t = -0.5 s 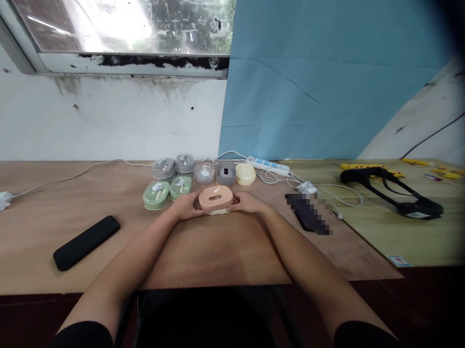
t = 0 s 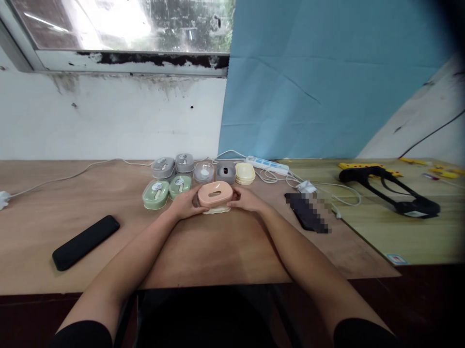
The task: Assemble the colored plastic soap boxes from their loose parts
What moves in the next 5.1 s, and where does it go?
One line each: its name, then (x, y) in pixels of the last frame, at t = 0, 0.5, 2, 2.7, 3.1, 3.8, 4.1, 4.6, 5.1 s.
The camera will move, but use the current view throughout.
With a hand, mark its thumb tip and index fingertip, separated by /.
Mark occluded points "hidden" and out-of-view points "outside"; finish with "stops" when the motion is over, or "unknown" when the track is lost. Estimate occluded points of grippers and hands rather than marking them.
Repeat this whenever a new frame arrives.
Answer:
clear lid with sticker: (204, 170) (204, 170) (205, 171) (204, 168) (210, 184) (214, 191) stops
left hand: (208, 209)/(203, 184) (206, 210)/(204, 185) (209, 188)/(208, 178) (200, 175)/(199, 169) (195, 184)/(194, 176) (203, 193)/(196, 182) (204, 196)/(200, 189) (204, 193)/(202, 195) (205, 190)/(201, 200)
right hand: (227, 204)/(228, 195) (229, 189)/(234, 202) (225, 195)/(232, 204) (224, 195)/(231, 204) (227, 189)/(225, 183) (226, 188)/(230, 197) (225, 190)/(231, 199) stops

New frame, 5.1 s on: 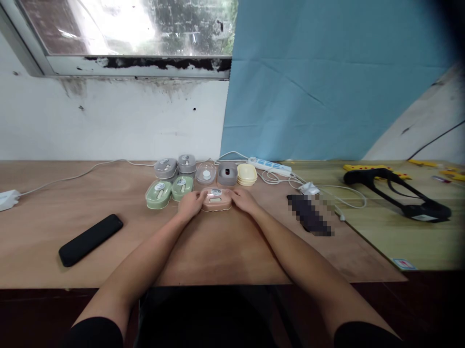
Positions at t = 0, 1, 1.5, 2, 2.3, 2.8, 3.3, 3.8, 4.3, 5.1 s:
pink soap box tray: (217, 200) (215, 196) (215, 194) (163, 169) (154, 175) (155, 182) (157, 183) (154, 186) stops
clear lid with sticker: (216, 194) (215, 192) (215, 190) (162, 165) (152, 171) (154, 178) stops
cream soap box base: (247, 171) (247, 171) (247, 171) (247, 171) (247, 171) (247, 171) (247, 171) (247, 171) (250, 171) (257, 166)
left hand: (206, 191)/(203, 201) (209, 195)/(205, 192) (214, 211)/(209, 182) (174, 178)/(152, 165) (163, 181)/(142, 172) (166, 188)/(145, 179) (163, 183)/(148, 177) (217, 219)/(217, 215) (208, 213)/(208, 211) (207, 211)/(206, 211)
right hand: (226, 190)/(232, 202) (226, 192)/(225, 186) (227, 188)/(226, 183) (228, 186)/(228, 186) (227, 188)/(227, 188) (226, 188)/(226, 189) (242, 181)/(241, 184) (249, 184)/(249, 179) (251, 183)/(253, 182) (256, 178)/(259, 178)

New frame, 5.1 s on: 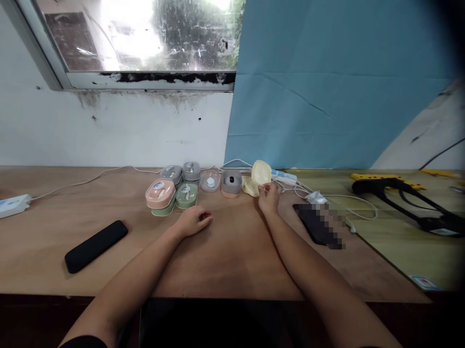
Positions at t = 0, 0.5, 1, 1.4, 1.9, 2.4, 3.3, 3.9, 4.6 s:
cream soap box base: (262, 174) (207, 196) (216, 203) (219, 208) (218, 214) (219, 213) (218, 213) (219, 219) (219, 219)
gray soap box tray: (232, 180) (232, 180) (232, 180) (232, 180) (232, 180) (232, 180) (236, 176) (214, 207) (217, 206)
left hand: (211, 219)/(211, 219) (207, 209)/(194, 186) (199, 201)/(197, 197) (204, 207)/(204, 201) (214, 223)/(209, 206) (213, 223)/(209, 206) (212, 223)/(209, 208) (203, 211)/(200, 190) (206, 207)/(202, 195)
right hand: (261, 186)/(264, 186) (226, 212)/(225, 207) (227, 212)/(227, 204) (229, 200)/(233, 209) (225, 210)/(235, 215) (237, 192)/(238, 183) (241, 191)/(241, 189) (229, 215)/(230, 209) (230, 198)/(237, 213)

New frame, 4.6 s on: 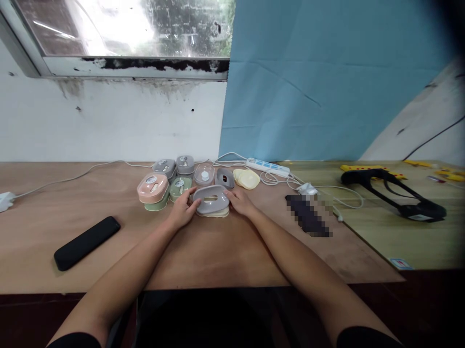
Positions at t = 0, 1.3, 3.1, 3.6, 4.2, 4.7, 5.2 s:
clear lid with sticker: (205, 175) (205, 175) (206, 181) (213, 196) stops
left hand: (200, 201)/(196, 189) (205, 215)/(202, 195) (193, 188)/(190, 177) (197, 194)/(197, 187) (202, 197)/(201, 201) stops
right hand: (224, 191)/(230, 206) (224, 198)/(229, 208) (225, 188)/(226, 181) (224, 192)/(229, 199) (222, 194)/(231, 206) stops

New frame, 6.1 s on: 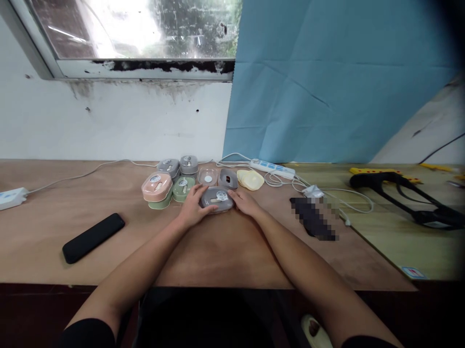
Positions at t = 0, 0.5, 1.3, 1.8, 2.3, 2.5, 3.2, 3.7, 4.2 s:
gray soap box tray: (217, 200) (214, 195) (192, 182) (191, 181) (189, 181) (188, 180) (186, 179) stops
clear lid with sticker: (219, 196) (215, 191) (192, 178) (191, 177) (189, 176) (188, 175) (185, 174) stops
cream soap box base: (251, 179) (251, 179) (251, 179) (251, 179) (251, 179) (251, 179) (251, 179) (250, 177) (259, 167)
left hand: (216, 208)/(208, 186) (212, 210)/(209, 185) (196, 194)/(182, 176) (194, 194)/(180, 176) (193, 191)/(178, 175) (192, 191)/(179, 176) (190, 191)/(187, 177) (194, 192)/(182, 176) (209, 201)/(208, 187)
right hand: (229, 190)/(232, 205) (229, 191)/(230, 203) (223, 199)/(226, 203) (223, 201)/(226, 204) (223, 201)/(225, 204) (223, 202)/(225, 204) (228, 193)/(230, 198) (249, 186)/(251, 182) (256, 179)/(255, 176)

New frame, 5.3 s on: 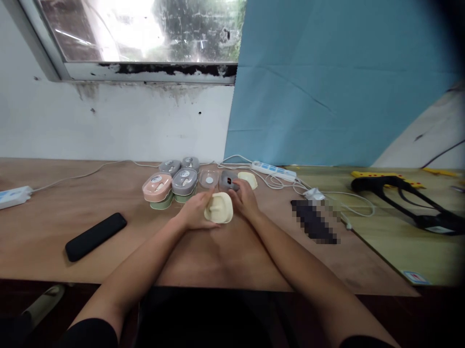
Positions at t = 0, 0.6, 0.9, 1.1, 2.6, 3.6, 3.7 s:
cream soap box base: (219, 208) (218, 213) (218, 213) (217, 213) (216, 221) stops
gray soap box tray: (228, 180) (230, 179) (231, 174) (229, 175) (215, 208) stops
left hand: (218, 226)/(214, 188) (219, 226)/(217, 202) (218, 220)/(216, 197) (216, 215)/(212, 188) (202, 203)/(206, 199) (208, 206)/(205, 205) (208, 206)/(205, 205)
right hand: (232, 193)/(232, 183) (236, 191)/(232, 190) (238, 190)/(236, 185) (233, 191)/(235, 182) (226, 201)/(237, 210) (214, 185)/(213, 181) (212, 186)/(211, 183)

